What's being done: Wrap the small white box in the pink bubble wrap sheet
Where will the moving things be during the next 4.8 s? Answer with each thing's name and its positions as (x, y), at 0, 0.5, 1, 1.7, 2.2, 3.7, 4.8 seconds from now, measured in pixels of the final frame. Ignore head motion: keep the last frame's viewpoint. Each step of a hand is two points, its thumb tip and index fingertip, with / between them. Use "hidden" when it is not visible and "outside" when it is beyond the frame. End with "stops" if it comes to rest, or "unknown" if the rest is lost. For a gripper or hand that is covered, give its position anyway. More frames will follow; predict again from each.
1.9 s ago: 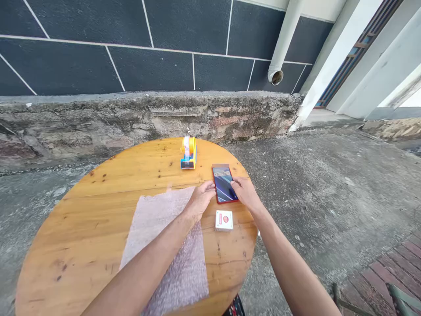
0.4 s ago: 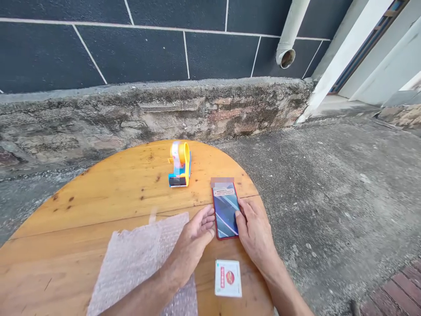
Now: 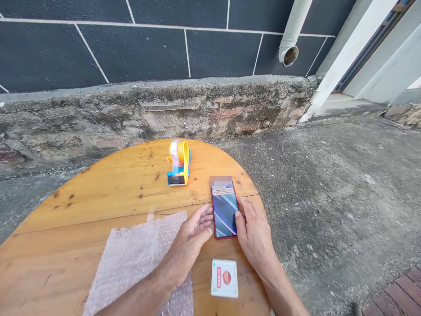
left hand: (214, 227)/(214, 206) (216, 227)/(215, 205) (217, 230)/(218, 205) (218, 235)/(220, 209) (216, 236)/(219, 207) outside outside
right hand: (240, 212)/(236, 198) (240, 212)/(237, 197) (243, 212)/(239, 196) (248, 213)/(247, 195) (249, 211)/(245, 195) outside outside/(144, 299)

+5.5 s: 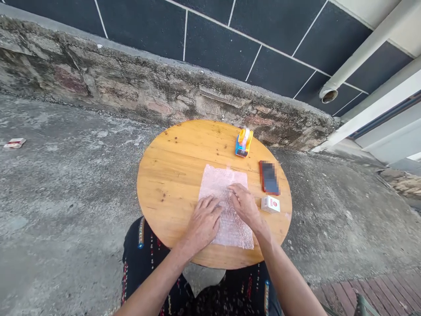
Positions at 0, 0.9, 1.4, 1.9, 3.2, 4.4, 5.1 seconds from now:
small white box with red logo: (271, 205) (271, 205) (271, 205) (271, 205) (270, 205) (230, 203) (230, 203)
left hand: (219, 217)/(225, 210) (218, 216)/(225, 210) (217, 217)/(224, 210) (205, 218)/(210, 210) (213, 227)/(220, 220) stops
right hand: (233, 193)/(225, 188) (240, 190)/(237, 186) (237, 205)/(233, 199) (238, 210)/(234, 201) (272, 211)/(273, 198) (234, 212)/(232, 197) (234, 212)/(232, 196)

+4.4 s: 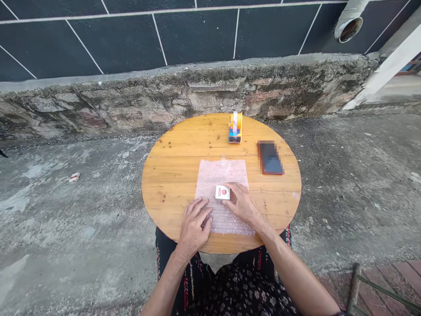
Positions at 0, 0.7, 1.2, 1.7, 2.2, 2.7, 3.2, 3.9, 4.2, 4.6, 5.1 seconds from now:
pink bubble wrap sheet: (224, 195) (224, 195) (224, 195) (224, 195) (222, 192) (222, 185) (224, 186) (224, 194) (224, 193) (224, 183) (223, 182)
left hand: (208, 217)/(214, 210) (208, 217)/(213, 210) (208, 217)/(213, 211) (204, 219)/(210, 214) (213, 223)/(217, 221) (216, 202)/(218, 202) (216, 205)/(218, 207) (215, 218)/(219, 221) (215, 215)/(219, 218) (217, 192)/(219, 193) (219, 187)/(220, 187)
right hand: (227, 201)/(222, 187) (228, 201)/(222, 186) (238, 221)/(232, 217) (233, 230)/(230, 231) (234, 222)/(233, 226) (243, 206)/(242, 205) (257, 183)/(249, 185) (229, 194)/(220, 181) (229, 196)/(220, 182) (246, 193)/(240, 177) (241, 187)/(240, 181)

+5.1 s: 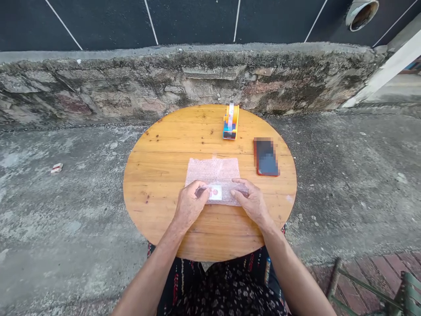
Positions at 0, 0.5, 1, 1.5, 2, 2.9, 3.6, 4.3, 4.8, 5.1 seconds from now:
left hand: (208, 190)/(210, 190) (207, 189)/(208, 184) (208, 189)/(208, 189) (206, 188)/(209, 189) (205, 186)/(208, 188) (207, 185)/(208, 187) (184, 203)/(183, 200) (195, 195)/(195, 198) (195, 193)/(185, 187) (197, 193)/(195, 196)
right hand: (232, 191)/(232, 183) (235, 188)/(237, 177) (243, 190)/(242, 178) (224, 204)/(215, 193) (217, 197)/(213, 187) (212, 203)/(207, 190) (213, 202)/(208, 193) stops

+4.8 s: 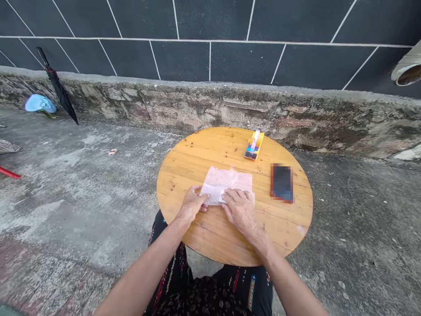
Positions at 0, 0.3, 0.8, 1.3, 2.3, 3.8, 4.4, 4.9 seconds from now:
pink bubble wrap sheet: (226, 187) (227, 186) (230, 184) (230, 183) (235, 183) (235, 192) stops
left hand: (211, 194)/(204, 187) (213, 193)/(210, 196) (218, 191)/(215, 193) (219, 190)/(215, 193) (223, 197)/(225, 198) (223, 207)/(232, 204) (225, 206)/(228, 210) (223, 203)/(225, 210)
right hand: (225, 203)/(221, 197) (224, 203)/(222, 198) (225, 201)/(220, 197) (224, 203)/(220, 193) (229, 199)/(224, 181) (261, 207)/(261, 202) (251, 203)/(254, 197) (247, 203)/(249, 209)

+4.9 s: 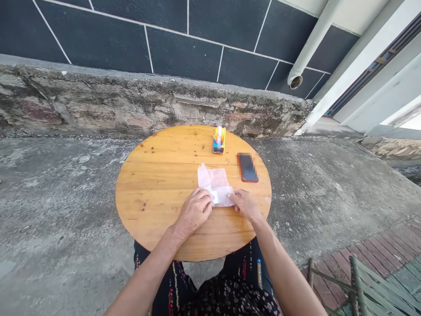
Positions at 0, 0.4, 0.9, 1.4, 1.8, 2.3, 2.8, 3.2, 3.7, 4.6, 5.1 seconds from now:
left hand: (211, 201)/(214, 207) (211, 200)/(215, 204) (209, 203)/(218, 202) (210, 203)/(218, 201) (211, 202)/(215, 200) (213, 203)/(216, 204) (204, 207)/(214, 201) (207, 205)/(216, 203) (209, 202)/(215, 202) stops
right hand: (228, 193)/(230, 198) (228, 196)/(229, 201) (225, 197)/(225, 200) (222, 193)/(225, 198) (220, 194)/(218, 199) (216, 195)/(213, 201) (222, 204)/(212, 198) (217, 201)/(212, 197) (220, 194)/(209, 190) (215, 195)/(210, 194) (215, 203)/(213, 197)

